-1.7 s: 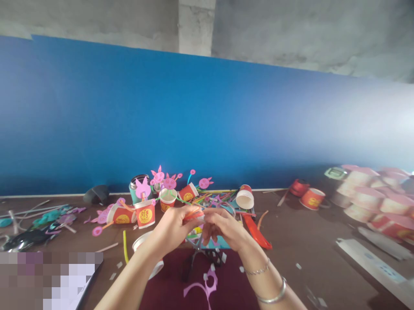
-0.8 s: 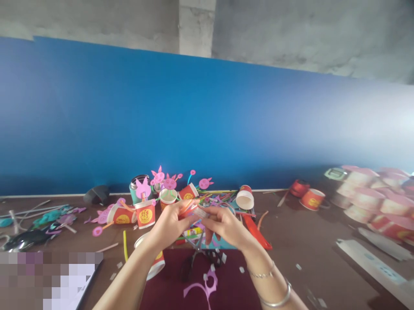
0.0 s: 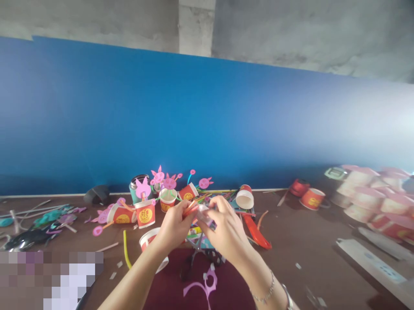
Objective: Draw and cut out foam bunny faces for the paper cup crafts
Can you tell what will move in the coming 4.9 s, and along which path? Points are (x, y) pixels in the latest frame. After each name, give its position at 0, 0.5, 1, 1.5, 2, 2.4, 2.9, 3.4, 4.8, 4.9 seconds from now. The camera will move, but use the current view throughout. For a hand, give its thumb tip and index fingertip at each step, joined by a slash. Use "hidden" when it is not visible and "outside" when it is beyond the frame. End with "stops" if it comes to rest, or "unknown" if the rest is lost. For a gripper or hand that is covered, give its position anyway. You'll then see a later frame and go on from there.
bunch of red, orange and lilac straws: (191, 208) (192, 209) (190, 205) (194, 216) (198, 211) (201, 210) (201, 209) (201, 209) (207, 229) (207, 230)
clear tape roll: (203, 212) (209, 213) (207, 217) hidden hidden hidden hidden hidden (213, 226) (212, 224)
left hand: (196, 210)/(192, 217) (201, 211)/(195, 219) (202, 208)/(196, 211) (203, 206)/(201, 221) (203, 209)/(200, 222) (204, 214)/(206, 220) (201, 217)/(204, 218) (206, 212)/(206, 221) (211, 213)/(205, 236) (212, 215)/(205, 240)
right hand: (200, 217)/(200, 216) (201, 222)/(204, 210) (208, 214)/(204, 217) (208, 206)/(205, 208) (208, 209)/(205, 211) (206, 208)/(204, 212) (203, 207)/(204, 213) (206, 207)/(204, 210) (209, 224)/(200, 205) (213, 224)/(200, 208)

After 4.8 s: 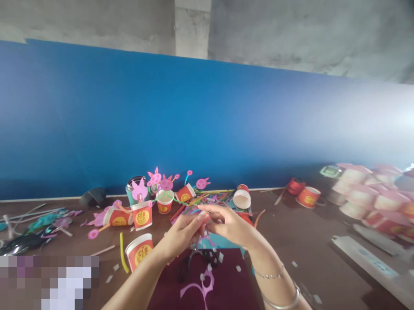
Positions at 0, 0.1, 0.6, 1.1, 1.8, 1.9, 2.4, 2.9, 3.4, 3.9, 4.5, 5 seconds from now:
bunch of red, orange and lilac straws: (202, 229) (203, 230) (208, 240) (194, 215) (199, 226) (200, 227) (208, 237) (200, 227) (191, 211) stops
clear tape roll: (208, 226) (208, 224) (207, 216) (210, 231) (208, 215) (208, 215) (207, 212) (202, 213) (200, 214) (202, 218) stops
left hand: (206, 213)/(200, 236) (207, 215)/(200, 240) (214, 229)/(208, 254) (194, 209)/(193, 218) (206, 221)/(199, 235) (208, 224)/(199, 238) (215, 233)/(201, 248) (207, 228)/(196, 242) (194, 214)/(194, 222) (190, 207)/(189, 217) (193, 204)/(187, 217) (196, 204)/(190, 216)
right hand: (205, 224)/(196, 205) (209, 223)/(196, 208) (207, 211)/(201, 202) (207, 217)/(206, 232) (211, 199)/(204, 211) (211, 198)/(204, 210) (211, 198)/(200, 197) (205, 209)/(198, 198) (198, 217)/(197, 204) (200, 219)/(198, 213) (203, 223)/(200, 213) (204, 225)/(198, 211)

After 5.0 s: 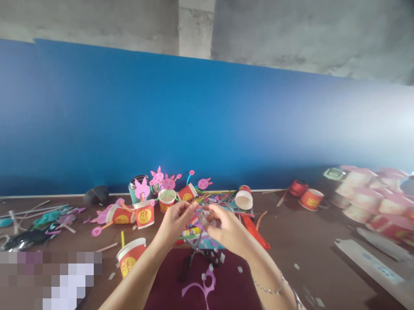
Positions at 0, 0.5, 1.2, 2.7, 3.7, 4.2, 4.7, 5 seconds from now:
bunch of red, orange and lilac straws: (191, 209) (196, 212) (192, 222) (185, 215) (181, 223) (180, 225) (171, 238) (179, 244)
clear tape roll: (204, 220) (205, 218) hidden (191, 232) (183, 243) (185, 246) (179, 259) (179, 259)
black-handled scissors: (197, 256) (197, 256) (197, 256) (194, 260) (209, 243) (209, 243) (212, 242) (217, 237)
left hand: (198, 203)/(192, 216) (201, 208)/(196, 221) (203, 213)/(201, 216) (190, 220)/(190, 223) (184, 226)/(190, 229) (187, 229)/(191, 233) (190, 208)/(187, 209) (194, 209)/(190, 212)
right hand: (206, 225)/(200, 211) (204, 218)/(198, 213) (205, 216)/(199, 217) (189, 264)/(200, 247) (218, 254)/(209, 239) (214, 253)/(206, 245) (217, 252)/(214, 242) (213, 244)/(213, 237)

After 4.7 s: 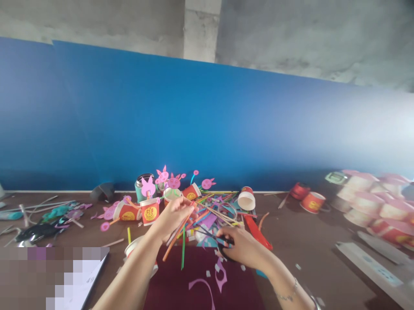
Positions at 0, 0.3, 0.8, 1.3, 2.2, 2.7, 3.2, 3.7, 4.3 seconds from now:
bunch of red, orange and lilac straws: (178, 234) (186, 240) (191, 257) (192, 253) (203, 244) (207, 242) (209, 238) (203, 246) (203, 241)
black-handled scissors: (217, 239) (223, 235) (213, 248) (214, 250) (218, 260) stops
left hand: (196, 206)/(193, 207) (200, 208)/(196, 210) (202, 222)/(196, 224) (197, 224)/(194, 227) (205, 231)/(204, 218) (199, 222)/(200, 230) (204, 228)/(204, 230) (203, 224)/(203, 229) (207, 232)/(204, 241)
right hand: (221, 251)/(218, 241) (217, 242)/(217, 236) (214, 254)/(213, 239) (201, 228)/(192, 225) (209, 209)/(209, 216) (205, 216)/(204, 219) (199, 220)/(196, 223) (198, 235)/(192, 213) (217, 219)/(219, 221)

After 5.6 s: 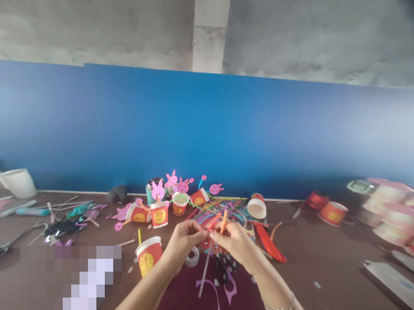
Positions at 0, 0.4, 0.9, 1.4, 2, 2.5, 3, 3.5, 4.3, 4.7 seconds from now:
bunch of red, orange and lilac straws: (213, 234) (220, 228) (239, 215) (213, 243) (205, 244) (207, 241) (206, 241) (208, 244) stops
red paper cup with yellow emblem: (150, 257) (155, 265) (177, 247) (196, 251) (194, 246) (197, 250) (198, 251) (197, 249) (198, 249) (199, 247)
left hand: (211, 232)/(203, 237) (171, 232)/(158, 217) (177, 257)/(166, 228) (199, 256)/(189, 235) (197, 256)/(188, 233) (202, 263)/(193, 235) (204, 265)/(194, 236) (205, 264)/(195, 238) (202, 259)/(199, 238) (197, 254)/(198, 239)
right hand: (208, 234)/(209, 238) (217, 220)/(217, 225) (242, 212)/(235, 209) (208, 240)/(196, 237) (199, 241)/(194, 246) (199, 239)/(196, 240) (203, 240)/(199, 244) (202, 242)/(196, 241) (203, 244)/(199, 253) (201, 247)/(198, 254)

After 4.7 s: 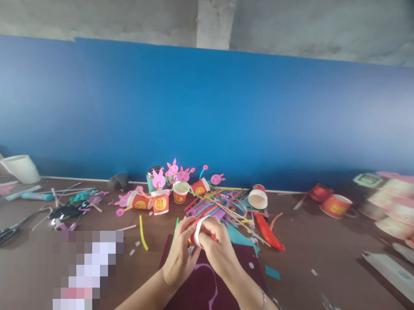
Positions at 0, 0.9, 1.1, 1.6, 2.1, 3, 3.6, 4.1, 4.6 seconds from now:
bunch of red, orange and lilac straws: (207, 235) (205, 236) (197, 229) hidden hidden hidden (209, 236) (210, 248) (209, 251)
red paper cup with yellow emblem: (199, 234) (195, 234) (194, 232) (200, 237) (201, 240) (201, 239) (206, 238) (208, 245) (205, 247)
left hand: (196, 241)/(197, 227) (201, 245)/(192, 222) (202, 245)/(193, 220) (203, 251)/(198, 225) (204, 255)/(200, 228) (204, 253)/(199, 227) (201, 255)/(197, 224) (207, 272)/(203, 226) (204, 262)/(201, 229)
right hand: (201, 234)/(198, 241) (192, 238)/(189, 238) (197, 232)/(194, 234) (212, 239)/(205, 245) (214, 243)/(207, 245) (212, 240)/(202, 242) (223, 204)/(216, 207) (209, 208)/(209, 215) (210, 209)/(208, 215)

